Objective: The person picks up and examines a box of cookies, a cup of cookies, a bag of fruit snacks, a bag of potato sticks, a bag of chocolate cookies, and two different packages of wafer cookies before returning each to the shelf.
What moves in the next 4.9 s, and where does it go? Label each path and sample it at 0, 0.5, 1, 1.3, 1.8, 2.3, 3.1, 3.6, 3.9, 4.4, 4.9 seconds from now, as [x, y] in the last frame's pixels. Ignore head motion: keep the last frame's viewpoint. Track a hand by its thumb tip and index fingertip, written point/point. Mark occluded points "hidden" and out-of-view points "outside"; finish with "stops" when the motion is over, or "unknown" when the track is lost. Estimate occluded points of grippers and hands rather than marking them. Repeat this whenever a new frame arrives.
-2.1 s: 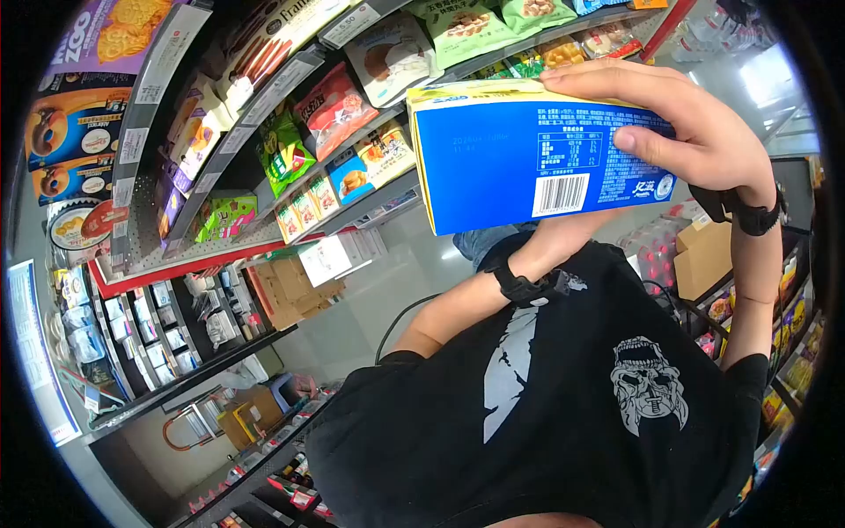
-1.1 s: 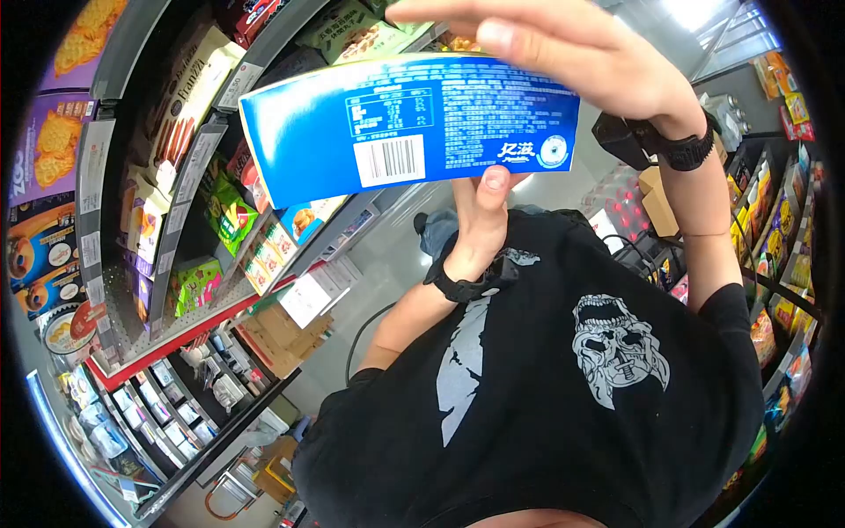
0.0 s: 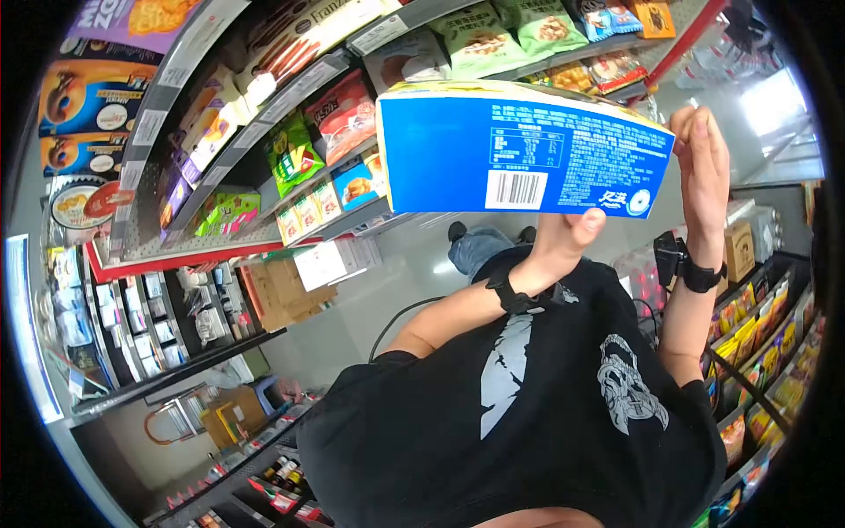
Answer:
yellow and blue Oreo cookie box: [522, 149] [503, 160] [574, 209] [584, 218] hidden hidden hidden hidden hidden hidden hidden
blue mini Oreo cup: hidden hidden hidden hidden hidden hidden hidden hidden [654, 105] [634, 167] [630, 201]
left hand: [601, 212]/[594, 175] [586, 212]/[589, 178] [506, 104]/[521, 77] [568, 160]/[555, 92] [593, 85]/outside [633, 191]/[651, 146] [627, 213]/[644, 181] [625, 182]/[625, 140] [682, 190]/[665, 63] [652, 231]/[661, 117] [671, 253]/[657, 166]
right hand: [708, 112]/[688, 148] [685, 130]/[672, 144] [710, 147]/[683, 124] [673, 201]/[652, 90] unknown

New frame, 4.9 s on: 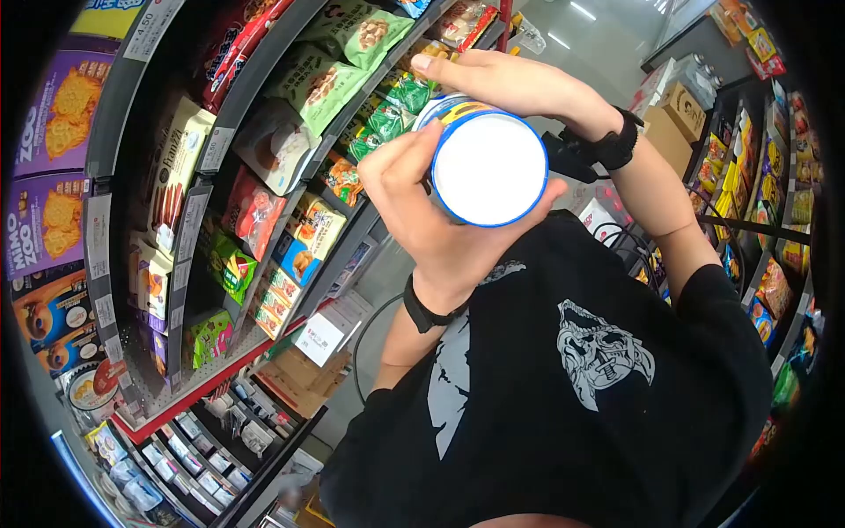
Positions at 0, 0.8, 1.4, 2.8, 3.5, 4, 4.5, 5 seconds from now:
blue mini Oreo cup: [483, 158] [434, 117] [466, 112] [487, 138] [496, 140] [484, 146] [475, 137] [461, 129]
left hand: [549, 185]/[437, 128] [413, 186]/[358, 140] [468, 191]/[439, 127] [534, 203]/[491, 143] [546, 207]/[501, 148] [520, 217]/[482, 146] [389, 162]/[511, 147] [416, 168]/[422, 134]
right hand: [414, 65]/[473, 107] [526, 84]/[460, 28] [530, 46]/[482, 16] [459, 62]/[418, 65] [467, 66]/[425, 68] [451, 75]/[423, 85] [473, 48]/[473, 92] [495, 58]/[460, 62]

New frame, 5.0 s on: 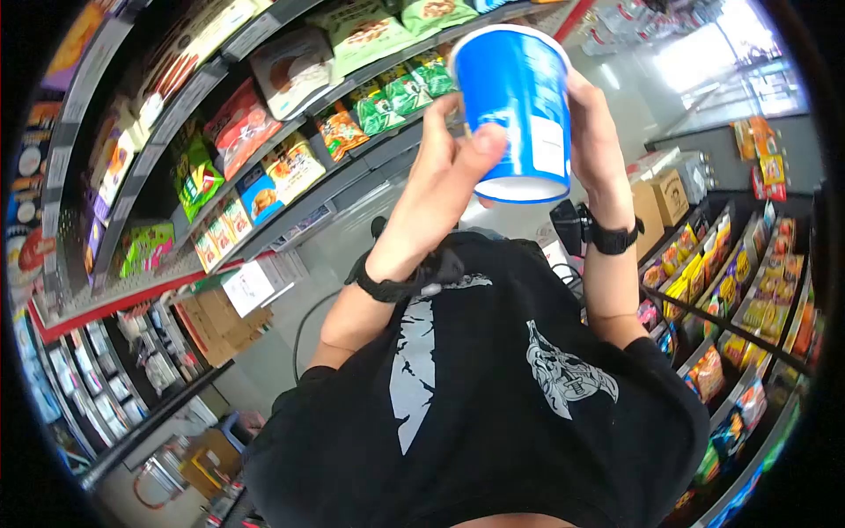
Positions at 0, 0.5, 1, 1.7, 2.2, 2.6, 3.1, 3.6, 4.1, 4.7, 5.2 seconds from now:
blue mini Oreo cup: [515, 114] [500, 123] [491, 120] hidden hidden hidden hidden hidden hidden [692, 29] [677, 22]
left hand: [486, 120]/[475, 103] [476, 159]/[464, 84] [459, 142]/[457, 77] [556, 135]/[444, 3] [546, 155]/[506, 49] [535, 135]/[509, 44] [521, 117]/[502, 40] outside outside outside unknown
right hand: [569, 71]/[532, 60] [547, 120]/[488, 111] [548, 120]/[489, 111] unknown

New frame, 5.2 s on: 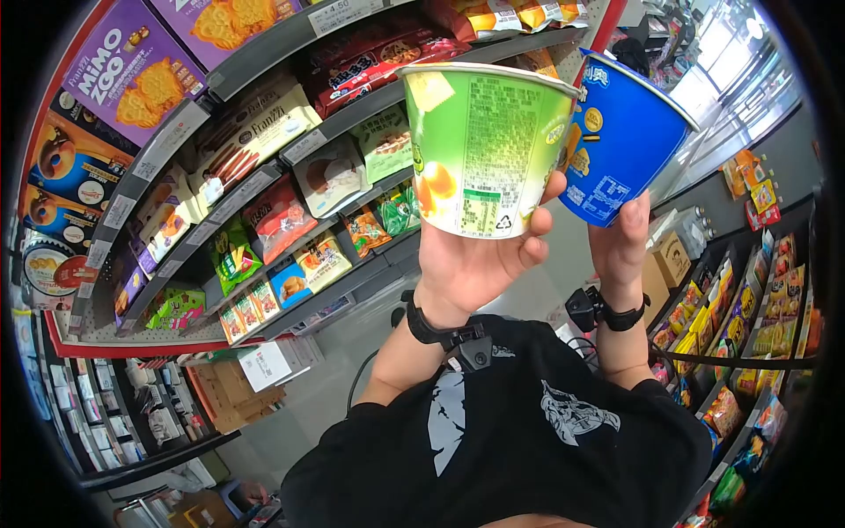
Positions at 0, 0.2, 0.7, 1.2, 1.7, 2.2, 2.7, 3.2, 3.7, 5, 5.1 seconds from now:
blue mini Oreo cup: [621, 140] [615, 136] [612, 139] [607, 145] [613, 143] [611, 143] [616, 132] [631, 100] [665, 10] outside outside
green snack cup: [487, 147] [484, 148] [462, 140] [443, 149] [453, 146] [459, 146] [461, 149] [548, 199] [580, 87] outside outside
right hand: [636, 205]/[612, 141] [630, 201]/[604, 139] [624, 203]/[604, 141] [623, 206]/[599, 147] [631, 202]/[605, 143] [629, 200]/[603, 145] [632, 192]/[608, 135] [625, 171]/[626, 96] [615, 120]/[647, 18] unknown

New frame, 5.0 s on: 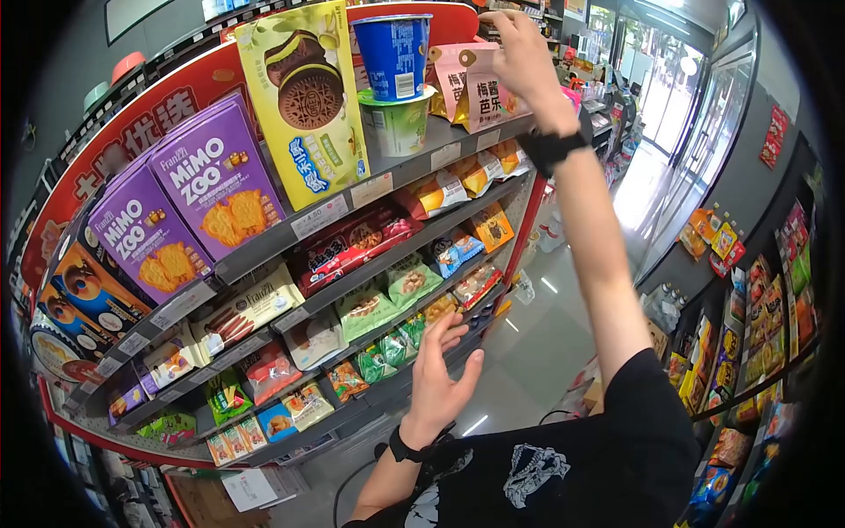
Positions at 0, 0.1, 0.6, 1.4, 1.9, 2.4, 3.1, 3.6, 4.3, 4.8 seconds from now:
pink fruit snack pouch: [494, 90] [496, 88] [545, 181] [483, 317] [481, 316] [504, 334] [490, 348] [485, 350] [478, 353] [477, 351]
left hand: [477, 352]/[454, 313] [485, 354]/[466, 316] [504, 338]/[481, 297] [456, 361]/[463, 334] [436, 357]/[455, 331] [504, 390]/[502, 377] [433, 394]/[420, 364] [429, 393]/[412, 365] [424, 402]/[412, 378] [420, 396]/[405, 370]
right hand: [502, 42]/[488, 19] [507, 52]/[493, 41] [547, 122]/[534, 114] [605, 281]/[588, 299] [583, 331]/[568, 347] [552, 355]/[543, 332] [553, 354]/[538, 331] [549, 354]/[535, 333] unknown

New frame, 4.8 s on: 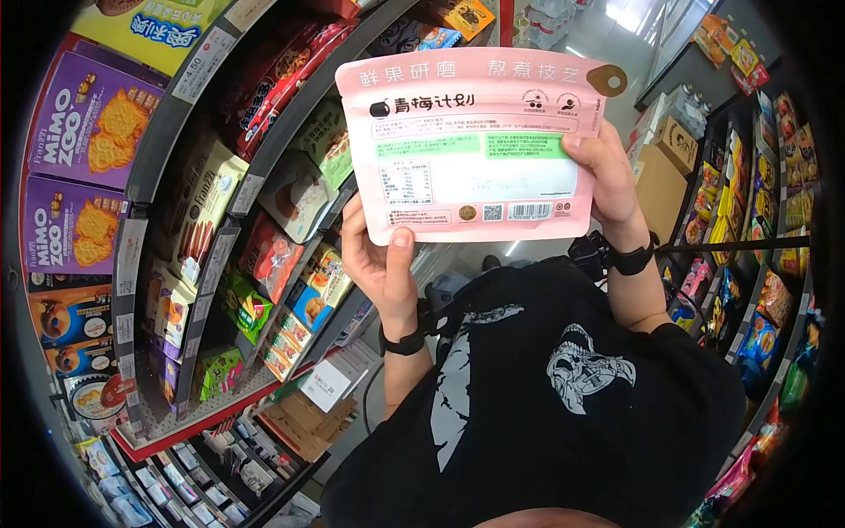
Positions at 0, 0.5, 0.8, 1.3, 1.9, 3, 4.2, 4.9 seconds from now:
pink fruit snack pouch: [475, 145] [523, 159] [533, 176] hidden outside outside hidden hidden
white and orange potato sticks bag: hidden outside outside outside outside outside [339, 248] [435, 161]
left hand: [404, 230]/[377, 198] [408, 186]/[418, 166] [448, 165]/[486, 144] [423, 189]/[460, 219] [429, 202]/[438, 207] unknown
right hand: [572, 136]/[538, 106] [654, 128]/[587, 52] [610, 87]/[594, 61] unknown

